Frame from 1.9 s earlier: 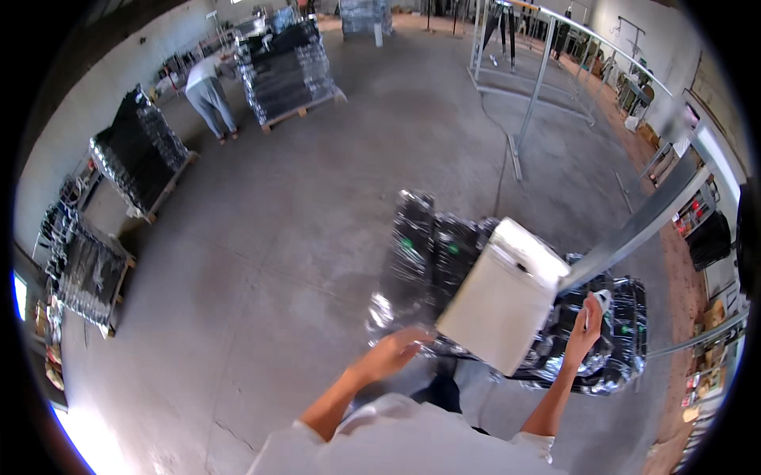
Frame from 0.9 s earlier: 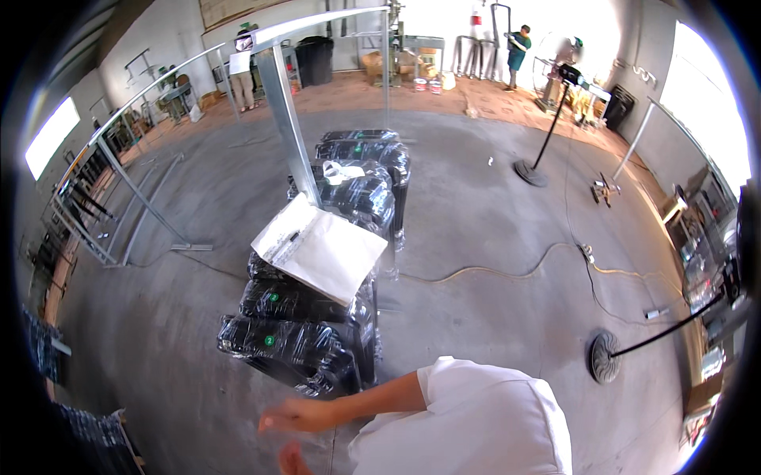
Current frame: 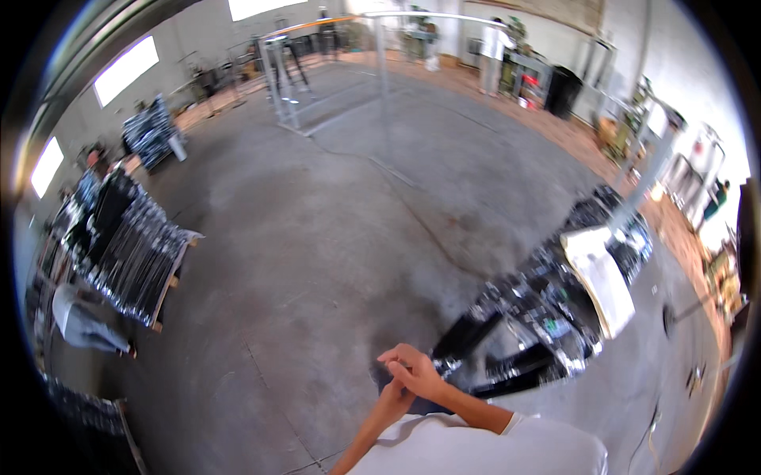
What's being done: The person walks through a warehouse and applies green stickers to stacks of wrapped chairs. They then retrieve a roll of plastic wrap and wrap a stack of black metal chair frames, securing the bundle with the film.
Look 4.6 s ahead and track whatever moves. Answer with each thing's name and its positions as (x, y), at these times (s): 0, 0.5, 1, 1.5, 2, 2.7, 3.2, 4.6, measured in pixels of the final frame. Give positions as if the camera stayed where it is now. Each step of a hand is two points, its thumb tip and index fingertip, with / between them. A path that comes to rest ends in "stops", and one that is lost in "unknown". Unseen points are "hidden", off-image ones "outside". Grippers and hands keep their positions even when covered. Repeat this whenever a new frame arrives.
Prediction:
left hand: (410, 385)/(413, 372) (294, 277)/(288, 265) (227, 182)/(226, 180) (240, 147)/(241, 154) (228, 136)/(229, 138) (226, 113)/(228, 109) (212, 109)/(213, 106) (226, 84)/(227, 86)
right hand: (387, 363)/(380, 359) (262, 272)/(264, 276) (205, 178)/(205, 180) (229, 145)/(228, 148) (215, 126)/(217, 129) (245, 107)/(240, 110) (213, 105)/(214, 108) (225, 81)/(222, 85)

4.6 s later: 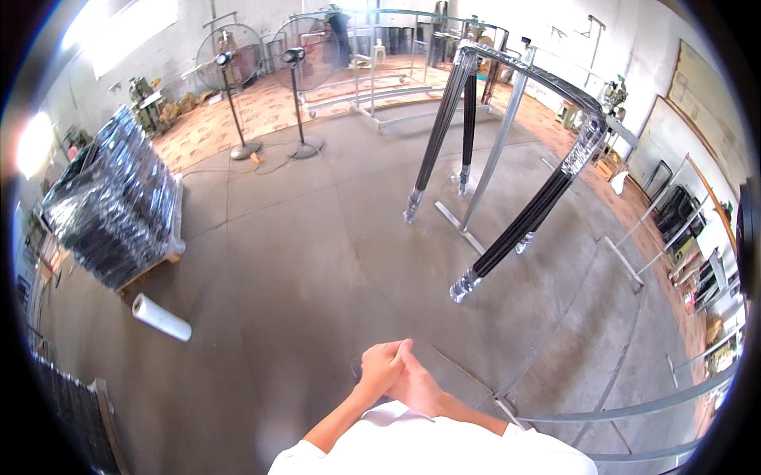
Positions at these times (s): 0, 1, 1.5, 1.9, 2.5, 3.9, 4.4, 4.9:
left hand: (406, 349)/(408, 353) (376, 148)/(377, 142) (398, 101)/(399, 99) (426, 94)/(427, 92) (450, 75)/(455, 73) (510, 72)/(507, 72) (527, 75)/(524, 74) (520, 68)/(520, 69)
right hand: (410, 345)/(373, 355) (375, 133)/(368, 135) (401, 96)/(398, 95) (433, 94)/(431, 93) (456, 74)/(455, 74) (520, 76)/(519, 75) (533, 79)/(533, 78) (525, 68)/(524, 67)

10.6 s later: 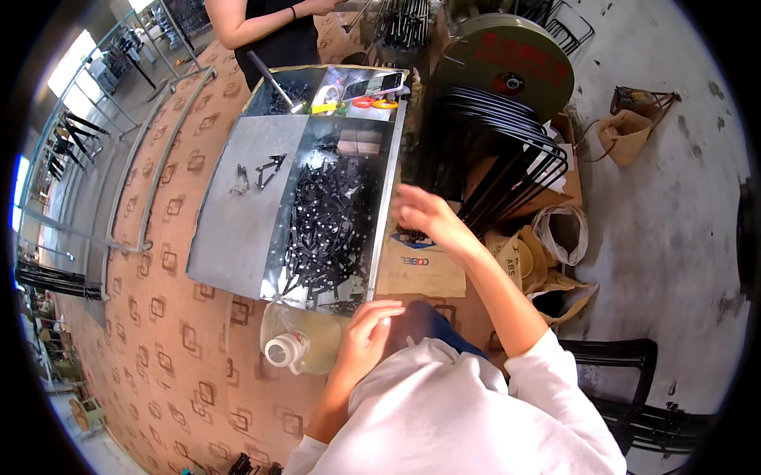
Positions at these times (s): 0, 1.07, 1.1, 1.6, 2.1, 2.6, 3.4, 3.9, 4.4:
white roll of plastic wrap: (369, 114) (369, 114) (369, 114) (369, 114) (372, 117) (372, 116) (420, 120) (355, 182) (366, 448)
left hand: (389, 318)/(399, 312) (364, 121)/(366, 97) (365, 119)/(368, 98) (372, 113)/(370, 108) (357, 102)/(354, 100) (356, 102)/(354, 100) (366, 112)/(363, 105) (356, 206)/(332, 188) outside/(372, 473)
right hand: (403, 209)/(400, 183) (384, 124)/(375, 123) (384, 123)/(375, 123) (389, 125)/(383, 123) (372, 126)/(368, 123) (373, 111)/(372, 121) (452, 110)/(436, 120) (396, 149)/(365, 126) (388, 449)/(341, 434)

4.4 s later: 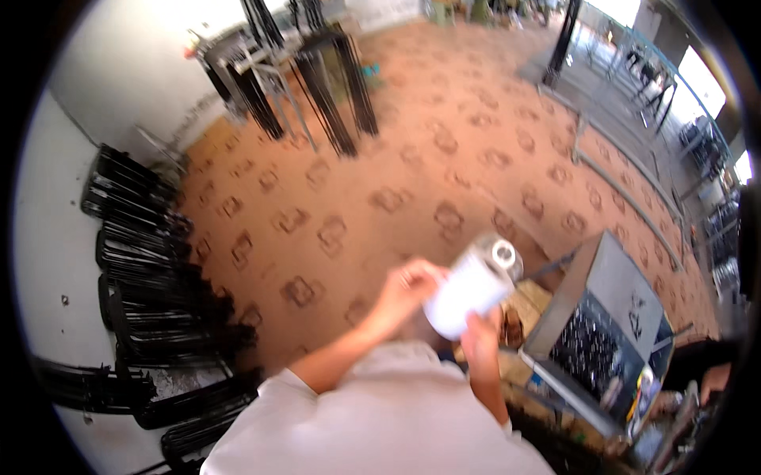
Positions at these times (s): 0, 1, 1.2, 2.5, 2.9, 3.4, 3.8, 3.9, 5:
white roll of plastic wrap: (467, 292) (363, 104) (347, 79) (333, 24) (340, 14) outside outside outside (332, 2)
left hand: (443, 281)/(447, 281) (339, 72)/(341, 79) (320, 52)/(323, 58) (300, 10)/(300, 13) (296, 5)/(297, 8) (283, 1)/(283, 4) outside outside (297, 10)/(291, 6)
right hand: (470, 314)/(481, 278) (370, 82)/(359, 89) (354, 62)/(346, 69) (346, 12)/(337, 14) (337, 3)/(343, 5) outside outside outside outside

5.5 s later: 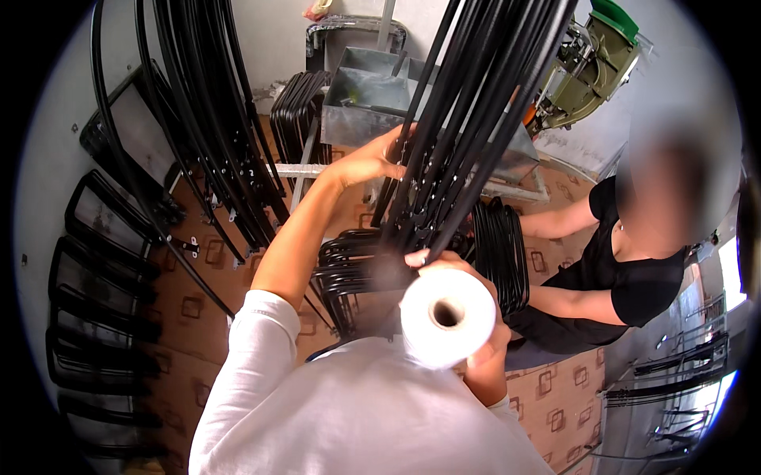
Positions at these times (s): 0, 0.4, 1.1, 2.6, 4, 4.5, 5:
white roll of plastic wrap: (447, 316) (470, 289) (452, 256) (514, 223) (509, 228) (507, 228) (492, 251)
bundle of long black metal chair frames: (473, 119) (486, 111) (471, 123) (462, 162) (453, 176) (457, 177) (437, 166)
left hand: (410, 179)/(423, 125) (419, 175)/(432, 128) (414, 181)/(422, 130) (437, 193)/(409, 122) (418, 215)/(418, 211) (395, 194)/(393, 193) (424, 190)/(416, 152)
right hand: (475, 370)/(424, 276) (522, 290)/(441, 221) (505, 266)/(420, 217) (561, 224)/(487, 179) (565, 231)/(483, 183) (562, 232)/(481, 182) (541, 253)/(477, 199)

